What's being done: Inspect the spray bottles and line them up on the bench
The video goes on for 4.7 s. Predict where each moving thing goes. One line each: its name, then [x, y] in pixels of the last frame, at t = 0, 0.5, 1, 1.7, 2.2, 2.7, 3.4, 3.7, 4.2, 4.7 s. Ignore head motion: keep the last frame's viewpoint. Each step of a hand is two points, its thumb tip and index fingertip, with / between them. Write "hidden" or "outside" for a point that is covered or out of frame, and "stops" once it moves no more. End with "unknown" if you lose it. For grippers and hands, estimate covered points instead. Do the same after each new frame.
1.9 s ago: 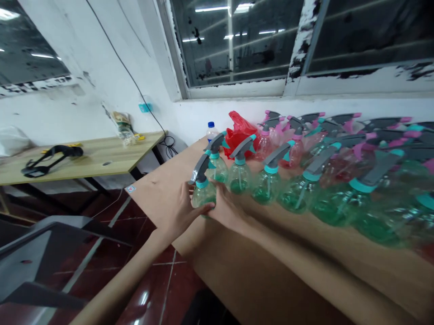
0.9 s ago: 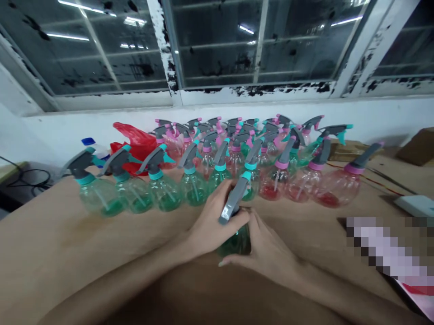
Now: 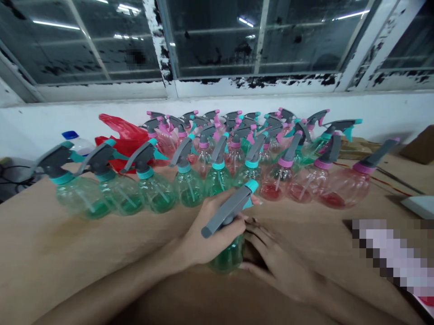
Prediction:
left hand: [243, 220]/[257, 204] [239, 219]/[252, 217] [238, 223]/[253, 205] [258, 237]/[262, 205] [257, 241]/[262, 207] [253, 224]/[250, 221] [249, 222]/[261, 203] [247, 221]/[260, 206] [244, 220]/[257, 210] [238, 217]/[250, 212]

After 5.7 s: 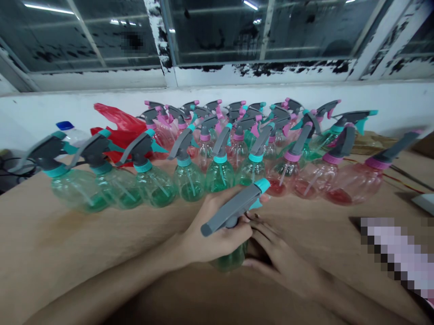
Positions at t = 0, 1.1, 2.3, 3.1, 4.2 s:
green spray bottle with grey trigger head: [229, 229] [227, 222] [229, 228] [230, 226] [183, 249]
left hand: [241, 222]/[263, 207] [240, 212]/[256, 200] [243, 218]/[261, 211] [244, 216]/[260, 196] [191, 275]/[188, 234]
right hand: [248, 263]/[240, 223] [247, 263]/[240, 227] [247, 263]/[239, 228] [247, 262]/[240, 224] [242, 271]/[226, 231]

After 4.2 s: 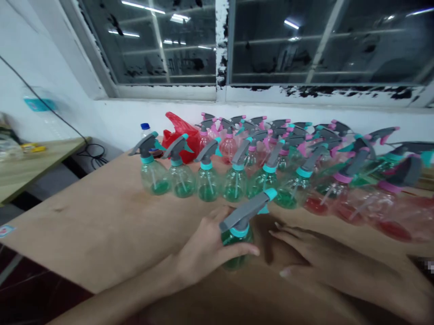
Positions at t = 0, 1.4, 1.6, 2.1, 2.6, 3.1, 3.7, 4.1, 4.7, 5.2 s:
green spray bottle with grey trigger head: [238, 234] [128, 168] [128, 167] [130, 163] [131, 159] stops
green spray bottle with grey trigger head: [153, 168] [149, 171] [149, 171] [106, 166] [213, 240] [288, 241] [285, 229] [283, 230] [272, 216] [268, 213]
left hand: [257, 251]/[248, 221] [123, 160]/[126, 158] [123, 159]/[127, 158] unknown
right hand: [284, 269]/[268, 231] [143, 161]/[142, 157] [142, 159]/[142, 157] [111, 147]/[112, 147] [210, 228]/[222, 241] [310, 238]/[288, 212] [300, 258]/[294, 206] [283, 274]/[277, 222] [282, 257]/[276, 222] [283, 255]/[277, 224]

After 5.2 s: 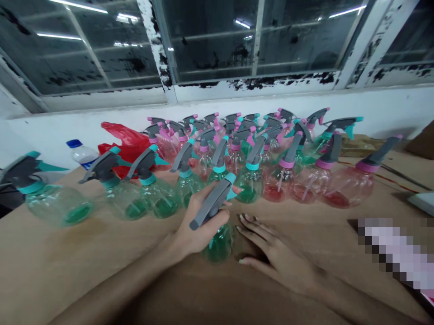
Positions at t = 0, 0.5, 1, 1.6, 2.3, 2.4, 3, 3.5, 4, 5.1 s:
left hand: [226, 211]/[240, 189] [223, 209]/[230, 206] [226, 211]/[232, 206] [228, 210]/[237, 196] [227, 209]/[231, 207] [227, 210]/[230, 209] [225, 209]/[234, 203] [229, 207]/[236, 189] [229, 205]/[235, 188] [227, 210]/[236, 203]

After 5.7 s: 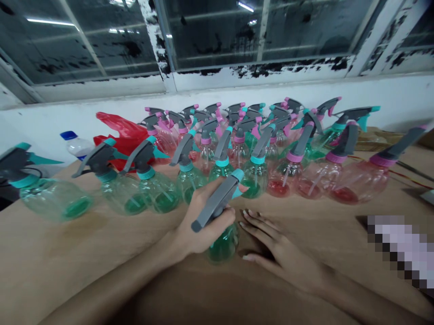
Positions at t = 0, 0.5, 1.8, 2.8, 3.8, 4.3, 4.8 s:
left hand: [231, 208]/[243, 199] [234, 207]/[234, 210] [232, 208]/[241, 203] [236, 205]/[245, 186] [240, 202]/[242, 196] [244, 201]/[242, 200] [244, 206]/[243, 186]

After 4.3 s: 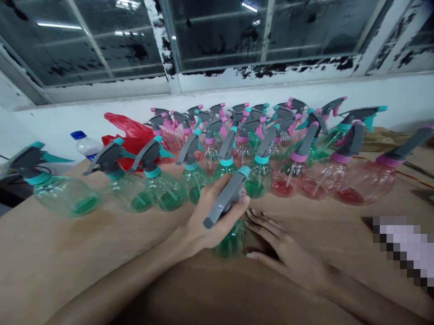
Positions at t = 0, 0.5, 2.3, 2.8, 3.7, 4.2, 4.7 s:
green spray bottle with grey trigger head: [228, 219] [228, 218] [78, 215] [98, 195] [87, 190] stops
green spray bottle with grey trigger head: [125, 181] [125, 181] [115, 194] [117, 195] [101, 231] [188, 246] [233, 237]
left hand: [249, 199]/[246, 198] [249, 204]/[247, 185] [78, 210]/[71, 207] [88, 187]/[88, 183] [70, 237]/[79, 224] [197, 269]/[186, 221] [240, 267]/[224, 209]
right hand: [254, 255]/[245, 222] [254, 256]/[246, 221] [90, 181]/[102, 167] [103, 185]/[108, 177] [82, 222]/[100, 212] [179, 246]/[172, 203] [258, 267]/[251, 210]

